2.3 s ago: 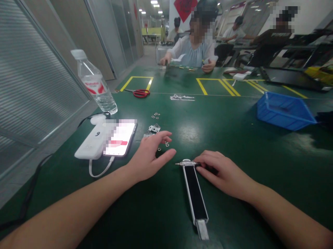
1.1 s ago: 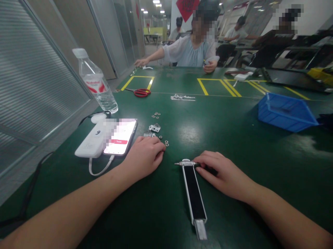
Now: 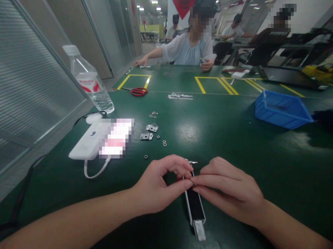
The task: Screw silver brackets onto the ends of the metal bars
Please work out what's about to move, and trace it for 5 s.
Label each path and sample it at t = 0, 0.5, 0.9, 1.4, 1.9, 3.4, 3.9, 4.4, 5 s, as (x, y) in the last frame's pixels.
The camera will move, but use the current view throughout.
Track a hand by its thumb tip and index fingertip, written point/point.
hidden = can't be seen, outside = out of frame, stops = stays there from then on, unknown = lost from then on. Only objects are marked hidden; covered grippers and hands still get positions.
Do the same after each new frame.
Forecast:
small metal washer: (193, 183) (202, 172) (200, 163) (197, 163) (195, 163) hidden hidden hidden hidden
left hand: (192, 182)/(193, 173) (185, 174)/(188, 173) (173, 162)/(175, 161) (174, 167)/(175, 166) (175, 165)/(176, 166) (178, 168)/(178, 163) (178, 167)/(178, 164) stops
right hand: (198, 185)/(188, 184) (204, 173)/(198, 173) (203, 164)/(200, 164) (199, 165)/(197, 165) (197, 165)/(194, 164) (194, 165)/(189, 164) (194, 165)/(189, 165) (194, 165)/(191, 165) (196, 165)/(193, 167)

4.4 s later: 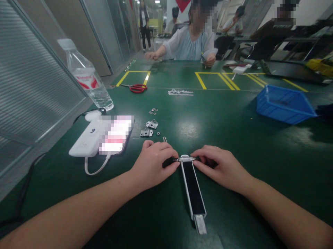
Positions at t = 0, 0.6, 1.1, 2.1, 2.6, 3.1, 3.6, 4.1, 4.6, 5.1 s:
small metal washer: hidden hidden hidden hidden hidden (164, 148) (166, 151) (167, 155) (173, 159) (174, 160)
left hand: (177, 163)/(178, 160) (176, 162)/(176, 161) (178, 162)/(178, 162) (161, 149)/(169, 138) (161, 150)/(171, 144) (162, 149)/(171, 142) (161, 150)/(171, 144) (166, 157)/(176, 150) (170, 161)/(181, 154) (170, 162)/(181, 157)

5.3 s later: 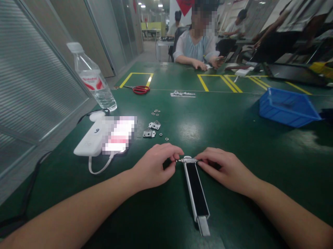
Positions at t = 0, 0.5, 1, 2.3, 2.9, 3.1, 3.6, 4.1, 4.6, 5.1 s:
left hand: (173, 163)/(184, 159) (175, 162)/(184, 161) (178, 167)/(185, 157) (172, 161)/(182, 151) (173, 162)/(183, 151) (173, 161)/(183, 151) (173, 160)/(182, 152) (174, 160)/(183, 154) stops

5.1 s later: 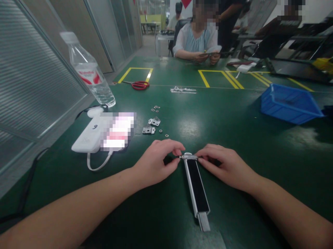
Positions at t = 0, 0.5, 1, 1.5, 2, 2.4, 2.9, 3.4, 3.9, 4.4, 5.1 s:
small metal washer: (167, 136) (167, 136) (167, 136) (167, 136) hidden hidden hidden (191, 166) (193, 172) (200, 158) (199, 157)
left hand: (176, 159)/(184, 153) (177, 160)/(184, 153) (179, 159)/(184, 154) (181, 160)/(185, 155) (177, 155)/(176, 132) (163, 145)/(171, 126) (165, 144)/(173, 138) (191, 166)/(191, 151) (193, 174)/(197, 153) (178, 160)/(181, 158) (177, 159)/(181, 159)
right hand: (200, 159)/(195, 161) (200, 159)/(195, 161) (200, 159)/(195, 162) (200, 159)/(195, 162) (200, 159)/(194, 161) (201, 160)/(192, 156) (202, 160)/(193, 155) (197, 172)/(194, 168) (195, 175)/(192, 174) (203, 158)/(199, 159) (202, 159)/(198, 159)

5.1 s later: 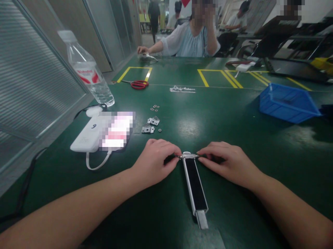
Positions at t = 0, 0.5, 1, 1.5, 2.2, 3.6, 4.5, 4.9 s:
silver metal bracket: (148, 129) (148, 129) (148, 129) (148, 129) (148, 129) (148, 129) (147, 129) (156, 134)
left hand: (176, 158)/(180, 159) (176, 158)/(180, 159) (176, 158)/(180, 159) (176, 159)/(180, 159) (179, 159)/(181, 159) (145, 151)/(152, 145) (147, 130)/(150, 123) (150, 130)/(155, 134)
right hand: (201, 158)/(197, 158) (201, 157)/(197, 158) (201, 158)/(198, 157) (198, 159)/(195, 158) (195, 158)/(192, 158) (199, 159)/(189, 158) (199, 159)/(191, 159) (199, 157)/(193, 160)

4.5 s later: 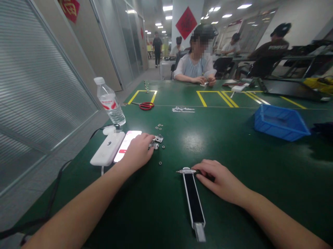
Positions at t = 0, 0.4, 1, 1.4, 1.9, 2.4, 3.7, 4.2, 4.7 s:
silver metal bracket: (154, 146) (161, 151) (171, 180) (171, 178) (173, 175) stops
silver metal bracket: (158, 139) (158, 139) (158, 139) (158, 139) (158, 139) (158, 139) (160, 139) (158, 146) (156, 150)
left hand: (153, 147)/(156, 141) (157, 148)/(160, 151) (170, 173)/(176, 175) (173, 186)/(179, 165) (174, 182)/(182, 166) (177, 183)/(183, 171) (167, 159)/(161, 140) (159, 152)/(159, 139) (154, 151)/(157, 147)

